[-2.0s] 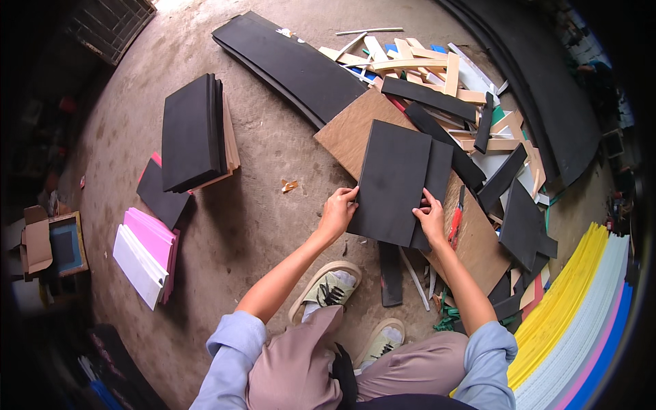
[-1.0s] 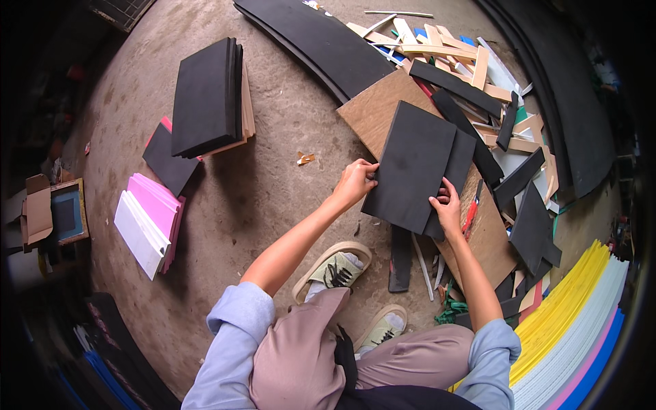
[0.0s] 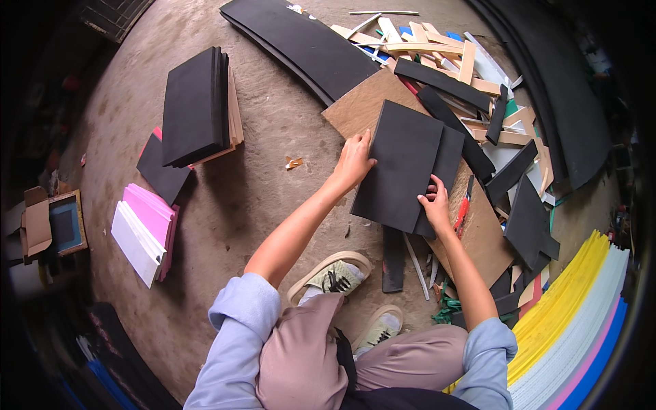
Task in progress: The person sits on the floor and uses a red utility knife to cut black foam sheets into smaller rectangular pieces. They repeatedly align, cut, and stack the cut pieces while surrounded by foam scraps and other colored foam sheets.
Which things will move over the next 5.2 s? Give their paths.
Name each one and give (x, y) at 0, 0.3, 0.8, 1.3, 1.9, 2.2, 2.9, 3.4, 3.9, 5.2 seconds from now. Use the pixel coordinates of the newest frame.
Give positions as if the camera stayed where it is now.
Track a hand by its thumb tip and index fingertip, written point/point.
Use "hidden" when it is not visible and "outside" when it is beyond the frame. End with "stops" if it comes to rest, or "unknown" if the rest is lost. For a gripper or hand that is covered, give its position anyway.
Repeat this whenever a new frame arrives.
red utility knife: (464, 207) (464, 207) (464, 207) (464, 207) (463, 207) (450, 174) (429, 198) (434, 224) (442, 145) (441, 150)
left hand: (371, 163)/(367, 130) (374, 161)/(378, 121) (369, 155)/(411, 111) (386, 233)/(407, 187) (397, 205)/(416, 147) (397, 205)/(416, 146) (398, 204)/(419, 146) (398, 201)/(417, 143) (398, 206)/(419, 146) (399, 206)/(421, 146)
right hand: (420, 198)/(431, 176) (418, 200)/(431, 178) (413, 200)/(426, 178) (411, 198)/(425, 177) (452, 218)/(467, 210) (441, 178)/(446, 180) (419, 205)/(424, 207) (422, 229)/(428, 233) (431, 153)/(436, 158) (432, 156)/(437, 162)

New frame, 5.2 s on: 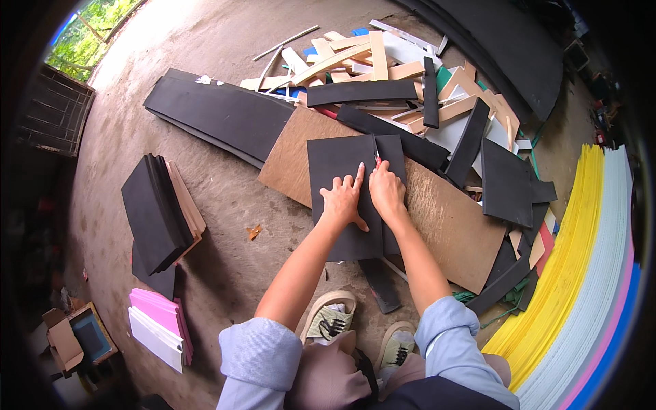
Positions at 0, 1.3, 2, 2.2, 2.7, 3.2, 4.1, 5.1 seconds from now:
red utility knife: (378, 163) (401, 200) (382, 202) (385, 264) (418, 233) (412, 187) (543, 244) (476, 235)
black foam template rectangle: (344, 197) (349, 197) (346, 196) (345, 197) (346, 195) (343, 188) (305, 185) (305, 185)
black foam sheet: (392, 159) (392, 159) (392, 159) (392, 159) (392, 159) (394, 183) (492, 281) (434, 277)
left hand: (363, 232)/(361, 166) (366, 226)/(360, 162) (366, 222)/(359, 163) (364, 218)/(357, 159) (363, 220)/(355, 165) (376, 219)/(359, 179) (446, 175)/(427, 115) (431, 200)/(439, 176)
right hand: (376, 171)/(384, 173) (395, 210)/(404, 211) (382, 210)/(388, 210) (385, 272)/(390, 271) (411, 227)/(412, 232) (396, 190)/(407, 188) (521, 236)/(532, 224) (466, 239)/(478, 232)

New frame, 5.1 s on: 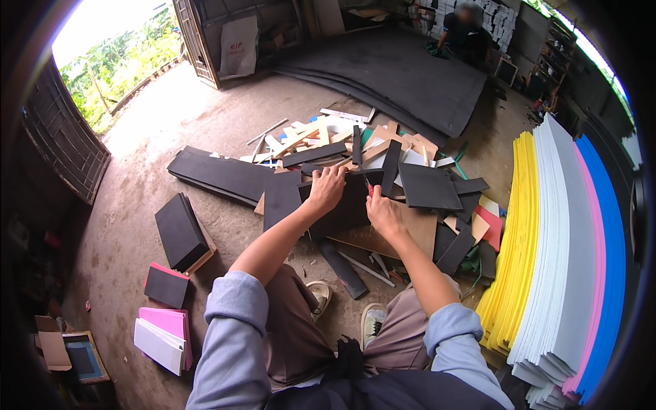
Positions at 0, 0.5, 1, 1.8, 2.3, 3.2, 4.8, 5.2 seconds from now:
red utility knife: (370, 190) (368, 191) (366, 193) hidden hidden (371, 283) (360, 219) (360, 209)
black foam sheet: (342, 203) (343, 203) (340, 205) (341, 201) (340, 199) (341, 196) (294, 185) (281, 183)
left hand: (343, 184)/(343, 170) (356, 180)/(353, 169) (355, 182)/(350, 173) (364, 182)/(358, 176) (363, 182)/(355, 177) (361, 178)/(354, 170) (255, 190)/(249, 186) (247, 193)/(241, 188)
right hand: (368, 196)/(377, 193) (367, 200)/(375, 196) (366, 204)/(373, 202) (365, 207)/(370, 203) (361, 216)/(368, 213) (365, 269)/(371, 263) (366, 227)/(369, 215) (358, 215)/(362, 203)

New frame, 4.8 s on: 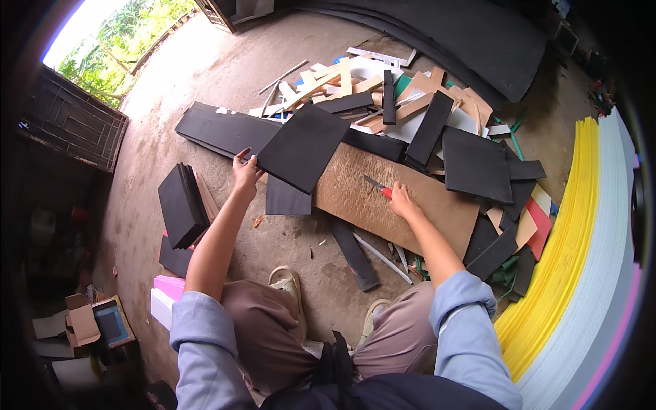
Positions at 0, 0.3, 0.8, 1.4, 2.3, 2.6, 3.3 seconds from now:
red utility knife: (385, 191) (386, 181) (390, 195) (390, 195) (398, 202) (393, 197) (399, 191)
black foam sheet: (303, 146) (284, 146) (175, 181) (177, 201) stops
left hand: (253, 156)/(248, 150) (241, 163)/(236, 156) (167, 224)/(163, 221) (181, 227)/(176, 227) (238, 212)/(227, 201) (317, 239)/(313, 222) (352, 192)/(354, 190)
right hand: (393, 199)/(400, 184) (385, 184)/(392, 169) (204, 203)/(213, 197) (198, 221)/(210, 200) (357, 192)/(365, 191) (406, 217)/(410, 209) (382, 216)/(388, 212)

